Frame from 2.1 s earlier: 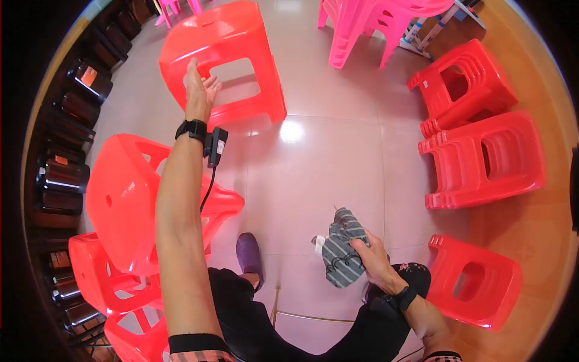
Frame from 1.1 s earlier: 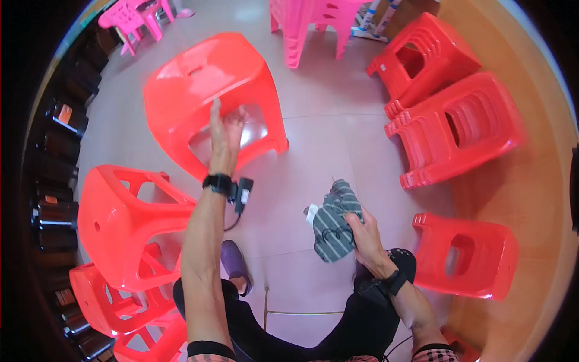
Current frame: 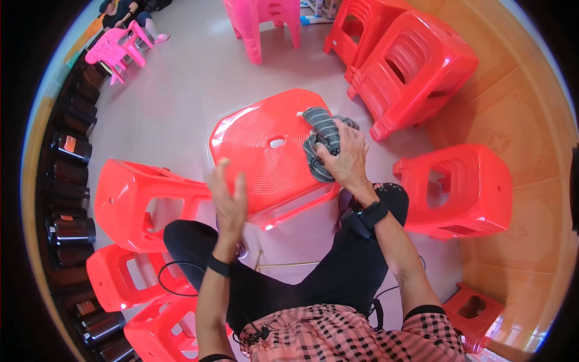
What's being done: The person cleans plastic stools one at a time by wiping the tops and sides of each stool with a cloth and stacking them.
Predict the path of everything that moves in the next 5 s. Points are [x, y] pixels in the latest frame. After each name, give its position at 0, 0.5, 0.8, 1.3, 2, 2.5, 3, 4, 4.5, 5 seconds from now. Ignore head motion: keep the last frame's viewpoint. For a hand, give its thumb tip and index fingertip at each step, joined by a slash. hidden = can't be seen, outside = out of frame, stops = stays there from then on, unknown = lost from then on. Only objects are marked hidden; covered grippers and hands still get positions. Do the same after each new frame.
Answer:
red plastic stool: [276, 152] [275, 155] [284, 148] [283, 143] [279, 144] [278, 145] [278, 146] [282, 140] [281, 138] [285, 142]
gray striped cloth: [324, 142] [287, 145] [236, 158] [317, 102] [221, 135] [273, 97] [321, 145] [309, 103] [222, 138] [318, 131]
left hand: [239, 173]/[226, 159] [217, 164]/[218, 157] [222, 170]/[222, 163] [231, 161]/[221, 156] [224, 166]/[226, 164] [221, 163]/[221, 158] [219, 161]/[222, 159] [231, 159]/[224, 154] [233, 161]/[226, 155] [243, 139]/[233, 124]
right hand: [320, 146]/[336, 119] [272, 169]/[275, 149] [229, 181]/[228, 165] [318, 87]/[328, 85] [203, 154]/[205, 140] [268, 86]/[277, 77] [324, 146]/[331, 132] [311, 85]/[322, 81] [208, 144]/[210, 129] [324, 128]/[329, 113]

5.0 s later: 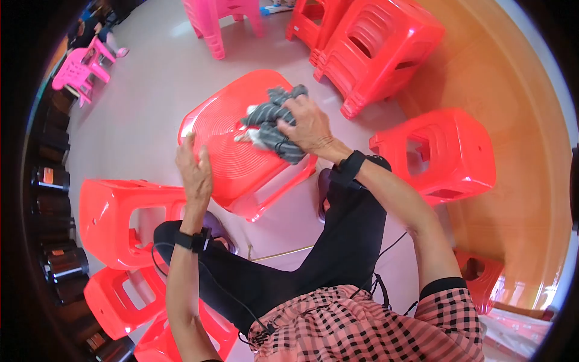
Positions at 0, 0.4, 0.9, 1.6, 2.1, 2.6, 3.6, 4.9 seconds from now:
red plastic stool: [244, 140] [253, 134] [254, 130] [255, 120] [258, 117] [257, 114] [256, 115] [255, 110]
gray striped cloth: [276, 124] [315, 141] [243, 207] [314, 119] [312, 147] [308, 166] [303, 171] [257, 175]
left hand: [201, 145]/[190, 132] [250, 129]/[241, 111] [251, 125]/[243, 109] [243, 117]/[239, 106] [240, 116]/[236, 105] [242, 115]/[239, 103] [246, 111]/[241, 101] [248, 108]/[241, 93]
right hand: [282, 119]/[286, 103] [324, 133]/[331, 134] [244, 203]/[256, 193] [318, 114]/[326, 106] [315, 137]/[312, 135] [309, 159]/[311, 162] [315, 156]/[318, 158] [273, 157]/[271, 156]

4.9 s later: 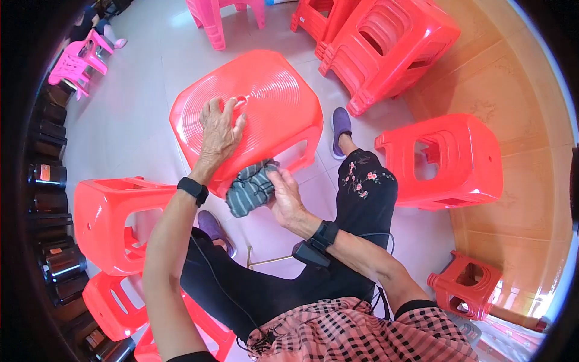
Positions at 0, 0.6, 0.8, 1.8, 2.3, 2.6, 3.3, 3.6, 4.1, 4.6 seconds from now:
red plastic stool: [249, 116] [246, 119] [231, 121] [226, 134] [232, 127] [230, 124] [222, 136] [222, 131] [227, 129] [227, 127]
gray striped cloth: [252, 187] [256, 186] [271, 164] [291, 140] [301, 172] [301, 178] [268, 180] [235, 206] [233, 214] [287, 171]
left hand: [241, 113]/[233, 97] [183, 96]/[178, 92] [168, 122]/[162, 118] [239, 148]/[229, 121] [237, 152]/[230, 123] [237, 153]/[229, 123] [239, 145]/[227, 118] [240, 146]/[229, 118] [241, 144]/[231, 116] [241, 135]/[228, 110]
right hand: [268, 168]/[266, 165] [268, 168]/[273, 162] [281, 142]/[285, 139] [295, 150]/[305, 130] [301, 164]/[305, 161] [306, 172]/[301, 175] [277, 165]/[279, 168] [237, 195]/[238, 197] [229, 208]/[233, 201] [294, 154]/[296, 151]

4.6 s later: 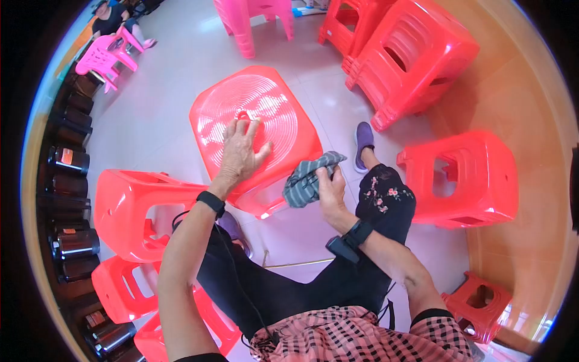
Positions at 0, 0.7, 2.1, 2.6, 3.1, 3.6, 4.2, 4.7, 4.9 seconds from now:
red plastic stool: [255, 134] [256, 124] [261, 124] [258, 124] [257, 119] [253, 119] [256, 122] [251, 132] [251, 131]
gray striped cloth: [309, 180] [267, 221] [327, 185] [276, 216] [259, 207] [282, 205] [281, 207] [297, 202] [298, 198]
left hand: [268, 143]/[257, 118] [269, 138]/[259, 112] [270, 138]/[261, 112] [271, 138]/[260, 113] [277, 125]/[261, 102] [277, 110]/[255, 95] [212, 110]/[195, 98] [208, 141]/[193, 127] [229, 140]/[212, 119]
right hand: [317, 164]/[320, 162] [258, 219]/[264, 211] [331, 177]/[336, 175] [277, 205]/[277, 199] [269, 191]/[268, 195] [294, 189]/[290, 190] [291, 191]/[289, 191] [310, 183]/[306, 183] [311, 181]/[306, 180]

